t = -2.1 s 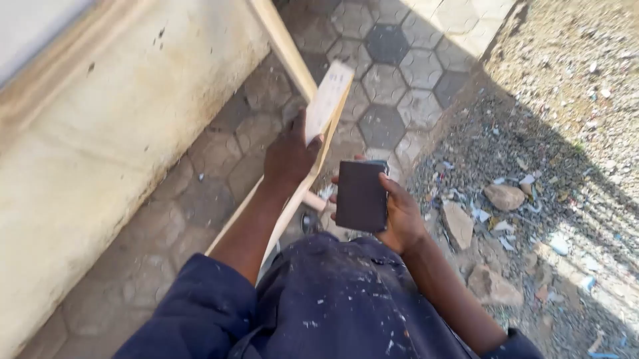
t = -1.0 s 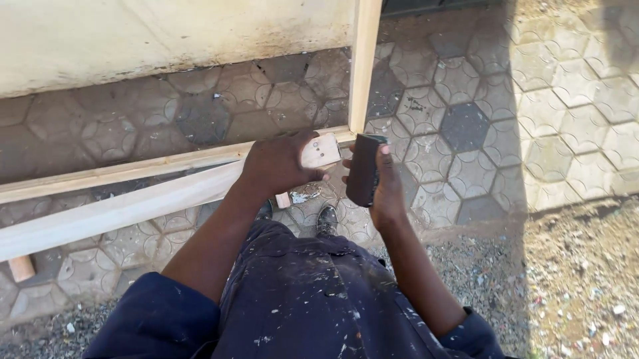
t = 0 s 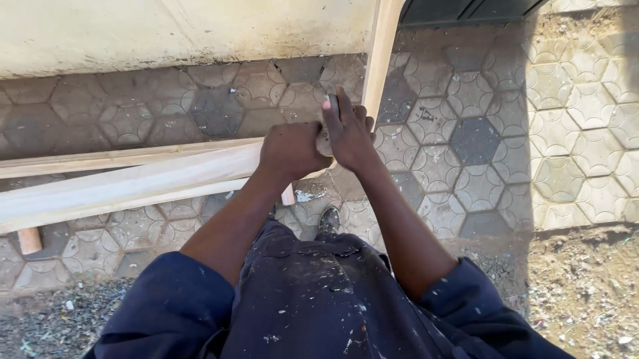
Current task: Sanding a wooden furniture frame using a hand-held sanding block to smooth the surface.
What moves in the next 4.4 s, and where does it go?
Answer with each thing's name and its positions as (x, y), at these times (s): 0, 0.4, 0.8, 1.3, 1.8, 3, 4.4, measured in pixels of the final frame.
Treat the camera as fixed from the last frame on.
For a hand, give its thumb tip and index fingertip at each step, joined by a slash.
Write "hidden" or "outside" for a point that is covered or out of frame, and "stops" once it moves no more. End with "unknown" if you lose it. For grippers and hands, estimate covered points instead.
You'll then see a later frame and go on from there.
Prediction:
dark sanding block: (327, 135) (358, 118) (372, 152) (348, 157) (356, 161) (354, 128) (330, 97)
wooden furniture frame with dowels: (150, 186) (152, 186) (168, 179) (194, 173) (174, 176) (181, 154) (213, 144)
left hand: (330, 159)/(313, 143) (329, 157)/(317, 132) (336, 157)/(323, 126) (341, 158)/(330, 127) (338, 155)/(323, 127) (324, 133)/(322, 125) (239, 144)/(248, 148)
right hand: (324, 102)/(340, 88) (362, 88)/(355, 82) (367, 160)/(363, 131) (348, 170)/(346, 137) (358, 176)/(349, 134) (349, 132)/(332, 115) (337, 104)/(303, 107)

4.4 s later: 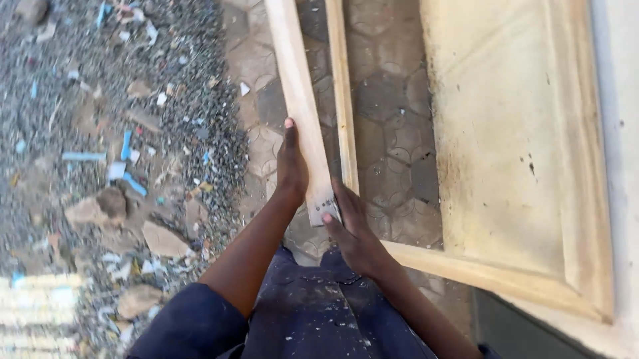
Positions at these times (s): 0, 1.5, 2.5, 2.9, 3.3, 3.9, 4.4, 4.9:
dark sanding block: (337, 207) (345, 206) (336, 200) (336, 215) (340, 200) (369, 221) (362, 236) (316, 219)
wooden furniture frame with dowels: (297, 90) (300, 110) (305, 118) (303, 116) (303, 121) (298, 131) (303, 130) (285, 140)
left hand: (290, 115)/(302, 125) (290, 120)/(315, 138) (330, 153)/(295, 137) (329, 152)/(295, 137) (330, 153)/(296, 138) (322, 162)/(289, 143) (332, 168)/(297, 165) (314, 168)/(284, 165)
right hand: (324, 215)/(333, 180) (336, 224)/(336, 179) (345, 226)/(333, 190) (346, 239)/(334, 199) (333, 204)/(325, 188) (368, 222)/(367, 211) (352, 211)/(350, 206) (317, 187)/(318, 194)

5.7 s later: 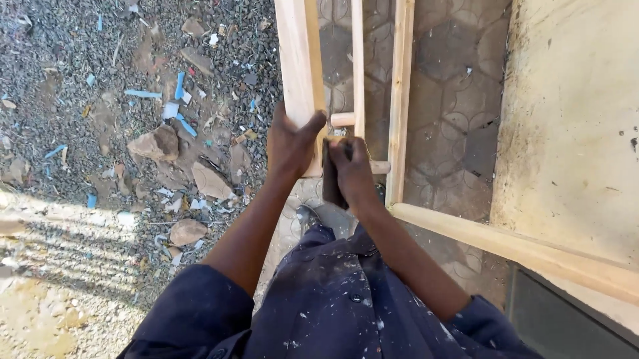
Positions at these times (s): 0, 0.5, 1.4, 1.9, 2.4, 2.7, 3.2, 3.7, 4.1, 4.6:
dark sanding block: (332, 175) (314, 133) (312, 139) (307, 132) (304, 149) (303, 170) (307, 162) (305, 179) (301, 194) (317, 149)
wooden furniture frame with dowels: (302, 68) (279, 63) (258, 59) (265, 68) (270, 61) (262, 57) (263, 62) (269, 66) (267, 62) (274, 65)
left hand: (328, 110)/(301, 110) (300, 98)/(282, 111) (280, 99)/(265, 113) (297, 100)/(292, 114) (301, 97)/(294, 109) (294, 94)/(289, 111) (291, 100)/(286, 113) (294, 109)/(288, 119) (290, 104)/(283, 116) (303, 100)/(298, 113)
right hand: (330, 141)/(337, 146) (326, 102)/(334, 110) (313, 99)/(324, 109) (312, 96)/(326, 113) (307, 116)/(321, 132) (304, 131)/(320, 146) (305, 123)/(321, 135) (303, 140)/(317, 152) (305, 150)/(320, 163) (322, 111)/(330, 129)

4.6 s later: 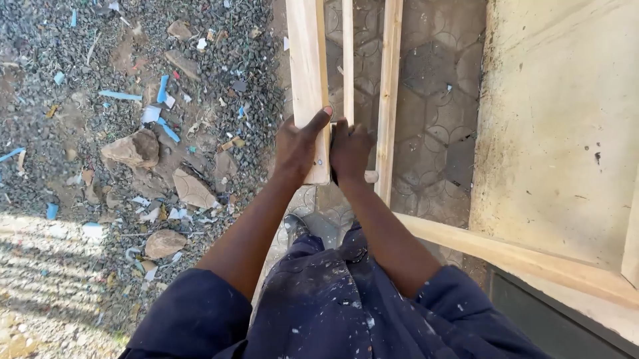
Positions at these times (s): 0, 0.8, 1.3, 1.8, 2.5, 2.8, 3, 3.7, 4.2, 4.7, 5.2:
dark sanding block: (333, 155) (333, 140) (341, 162) (341, 175) (366, 147) (372, 132) (369, 158) (386, 176) (401, 175) (423, 180) (410, 175)
wooden furniture frame with dowels: (308, 70) (309, 65) (320, 65) (318, 71) (352, 55) (358, 55) (360, 51) (394, 54) (406, 54) (417, 46) (397, 59)
left hand: (338, 105)/(322, 118) (343, 96)/(317, 111) (348, 106)/(326, 117) (346, 107)/(324, 117) (385, 99)/(355, 109) (394, 94)/(364, 107) (396, 96)/(367, 110) (433, 99)/(391, 114) (426, 127)/(378, 105) (435, 158)/(383, 122) (425, 124)/(388, 112)
right hand: (341, 117)/(345, 136) (340, 103)/(348, 120) (347, 124)/(355, 138) (341, 137)/(346, 155) (382, 105)/(365, 127) (387, 112)/(375, 137) (380, 114)/(371, 143) (391, 127)/(376, 144) (402, 158)/(409, 158) (416, 181)/(411, 173) (411, 194)/(408, 156)

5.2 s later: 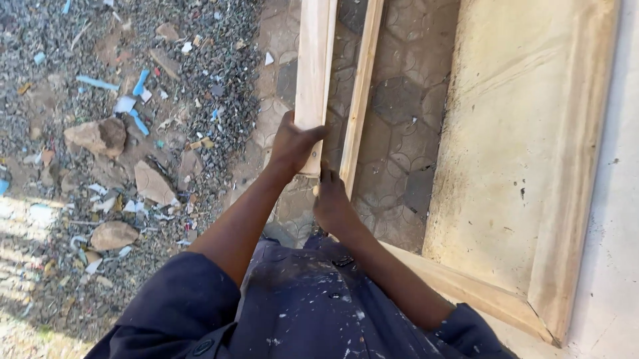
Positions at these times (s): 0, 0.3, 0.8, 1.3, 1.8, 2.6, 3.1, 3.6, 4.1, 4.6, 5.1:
dark sanding block: (323, 177) (322, 176) (323, 182) (323, 173) (322, 156) (320, 160) (320, 174) (322, 169) (323, 164) (323, 156) (323, 164)
wooden furniture frame with dowels: (313, 68) (312, 72) (311, 72) (313, 81) (312, 83) (314, 81) (314, 78) (313, 77) (314, 68) (315, 61) (317, 60)
left hand: (333, 129)/(310, 117) (332, 127)/(308, 115) (332, 131)/(307, 115) (331, 133)/(306, 116) (330, 102)/(309, 116) (329, 100)/(311, 122) (334, 107)/(310, 124) (328, 116)/(300, 127) (337, 114)/(310, 125) stops
right hand: (321, 195)/(324, 160) (322, 188)/(323, 161) (321, 195)/(323, 163) (328, 194)/(321, 159) (326, 169)/(316, 142) (326, 176)/(319, 150) (326, 194)/(319, 161) (330, 184)/(320, 155) (328, 167)/(321, 151) (325, 157)/(320, 139) (328, 168)/(323, 153)

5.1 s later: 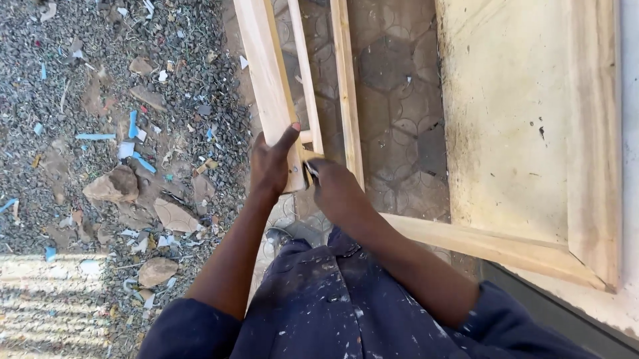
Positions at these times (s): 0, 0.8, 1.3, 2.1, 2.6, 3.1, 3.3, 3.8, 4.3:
dark sanding block: (310, 175) (343, 195) (348, 197) (341, 206) (321, 178) (308, 158) (304, 131) (309, 162) (310, 180)
wooden furniture frame with dowels: (268, 74) (270, 61) (272, 76) (279, 85) (274, 64) (261, 49) (264, 59) (264, 56) (266, 53)
left hand: (300, 125)/(282, 139) (308, 128)/(281, 134) (314, 188)/(263, 147) (296, 157)/(264, 139) (293, 97)/(287, 122) (282, 91)/(282, 123) (285, 94)/(280, 127) (303, 103)/(282, 124) (303, 100)/(282, 122)
right hand: (315, 178)/(307, 163) (336, 192)/(337, 187) (354, 176)/(355, 157) (329, 182)/(331, 174) (316, 140)/(320, 152) (310, 124)/(315, 139) (309, 96)/(315, 109) (312, 130)/(322, 144) (311, 142)/(322, 155)

